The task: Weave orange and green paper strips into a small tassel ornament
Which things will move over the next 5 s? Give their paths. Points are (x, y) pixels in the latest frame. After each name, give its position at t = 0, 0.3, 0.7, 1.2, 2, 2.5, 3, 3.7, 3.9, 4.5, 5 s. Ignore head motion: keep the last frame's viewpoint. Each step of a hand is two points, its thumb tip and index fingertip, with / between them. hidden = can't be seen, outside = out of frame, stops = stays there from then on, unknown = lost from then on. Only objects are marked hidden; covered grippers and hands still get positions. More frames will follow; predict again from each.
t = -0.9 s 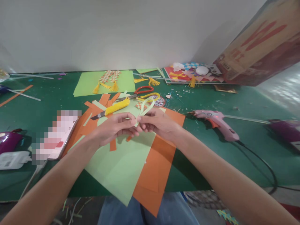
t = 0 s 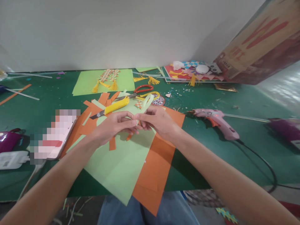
folded light green paper strip: (147, 104) (146, 105) (145, 105) (145, 105) (150, 106) (135, 109) (135, 122) (146, 127) (147, 129) (143, 126) (139, 123)
left hand: (140, 122)/(137, 125) (141, 123)/(137, 129) (142, 124)/(135, 129) (141, 124)/(138, 129) (136, 116)/(139, 128) (136, 120)/(133, 126) (136, 125)/(133, 129) (139, 125)/(138, 124) stops
right hand: (132, 116)/(145, 121) (131, 117)/(144, 122) (133, 116)/(142, 122) (132, 117)/(144, 123) (134, 116)/(142, 122) (135, 121)/(135, 118) (135, 124)/(137, 126) (137, 125)/(142, 126) (137, 124)/(142, 127) (136, 123)/(142, 128) (135, 122)/(144, 126)

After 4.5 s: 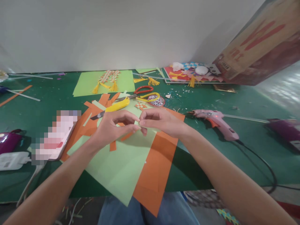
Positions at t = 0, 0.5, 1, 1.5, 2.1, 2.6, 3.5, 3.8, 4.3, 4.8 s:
folded light green paper strip: (143, 127) (140, 124) (145, 127) (143, 127) (135, 124) (131, 118) (129, 113) (138, 124) (133, 124) (135, 125)
left hand: (140, 126)/(139, 124) (141, 125)/(138, 123) (138, 122)/(135, 129) (131, 119)/(128, 124) (128, 116)/(124, 122) (120, 111)/(119, 117) (115, 106)/(113, 112) (127, 116)/(124, 121) (129, 118)/(126, 123) (137, 123)/(133, 129)
right hand: (137, 124)/(143, 128) (135, 123)/(144, 127) (135, 123)/(143, 126) (135, 126)/(141, 130) (135, 125)/(137, 135) (135, 126)/(138, 135) (139, 121)/(148, 131) (138, 119)/(142, 135) (134, 128)/(137, 135) (134, 127)/(138, 134)

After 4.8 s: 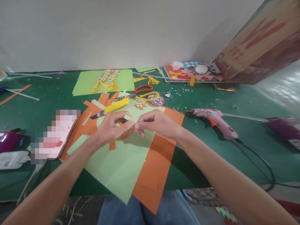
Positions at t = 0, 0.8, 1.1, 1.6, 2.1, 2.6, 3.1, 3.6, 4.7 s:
folded light green paper strip: (135, 124) (128, 117) (129, 117) (131, 120) (132, 121) (132, 120) (129, 118) (127, 114) (131, 116)
left hand: (136, 122)/(132, 128) (125, 116)/(123, 123) (131, 116)/(128, 122) (136, 118)/(132, 127) (138, 119)/(134, 126) (137, 119)/(133, 128) (135, 117)/(129, 125) (126, 111)/(122, 123) (126, 109)/(123, 123)
right hand: (133, 126)/(137, 133) (134, 124)/(140, 134) (133, 123)/(141, 133) (136, 115)/(133, 131) (133, 120)/(138, 132) (133, 118)/(136, 131) (133, 121)/(135, 132) (134, 121)/(137, 131) (140, 121)/(142, 131)

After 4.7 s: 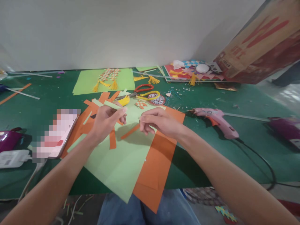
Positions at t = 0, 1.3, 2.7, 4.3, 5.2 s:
folded light green paper strip: (131, 116) (131, 131) stops
long orange paper strip: (93, 106) (93, 106) (93, 106) hidden (84, 94)
left hand: (126, 108)/(123, 123) (94, 91)/(99, 93) (132, 125)/(133, 127) (132, 128)/(133, 128) (132, 127)/(133, 129)
right hand: (141, 120)/(143, 130) (149, 117)/(143, 117) (131, 82)/(131, 84) (83, 109)/(86, 113) (83, 98)/(88, 95)

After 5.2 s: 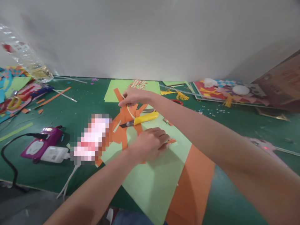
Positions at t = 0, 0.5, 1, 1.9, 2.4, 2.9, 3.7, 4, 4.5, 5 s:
folded light green paper strip: (167, 147) (167, 147) (167, 147) (167, 147) (167, 147) (167, 147) (177, 146) (176, 141) (184, 140) (183, 139)
long light green paper strip: (130, 111) (154, 45) (163, 87) (173, 137) (186, 109) (176, 112) (204, 133) (207, 136) (174, 142) (173, 142)
long orange paper strip: (123, 102) (154, 43) (161, 82) (169, 128) (153, 125) (157, 117) stops
left hand: (168, 143)/(166, 144) (169, 142)/(167, 143) (141, 120)/(143, 113) (173, 126)/(169, 125) (156, 120)/(153, 109) (177, 150)/(174, 147) (176, 146)/(178, 143) (173, 136)/(174, 136) (183, 133)/(177, 143) (180, 128)/(179, 141)
right hand: (121, 106)/(127, 103) (166, 5)/(179, 11) unknown

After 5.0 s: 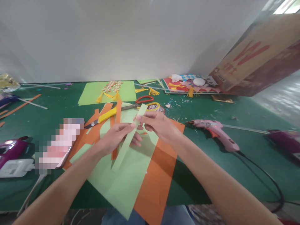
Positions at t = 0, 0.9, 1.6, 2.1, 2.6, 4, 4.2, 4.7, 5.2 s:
folded light green paper strip: (142, 132) (144, 130) (142, 130) (143, 128) hidden hidden hidden hidden (138, 139)
long light green paper strip: (130, 136) (127, 137) (128, 138) (126, 137) (123, 136) (119, 131) (116, 130) (117, 129) (121, 130)
left hand: (137, 123)/(140, 135) (136, 124)/(138, 136) (138, 126)/(141, 135) (135, 124)/(139, 132) (131, 121)/(135, 128) (125, 116)/(131, 123) (123, 114)/(128, 121) (125, 115)/(127, 121) (127, 117)/(131, 125)
right hand: (134, 117)/(140, 124) (138, 124)/(141, 128) (140, 126)/(142, 132) (140, 122)/(140, 126) (139, 126)/(135, 128) (137, 126)/(134, 129) (133, 130)/(128, 127) (132, 132)/(127, 127) (138, 123)/(132, 126)

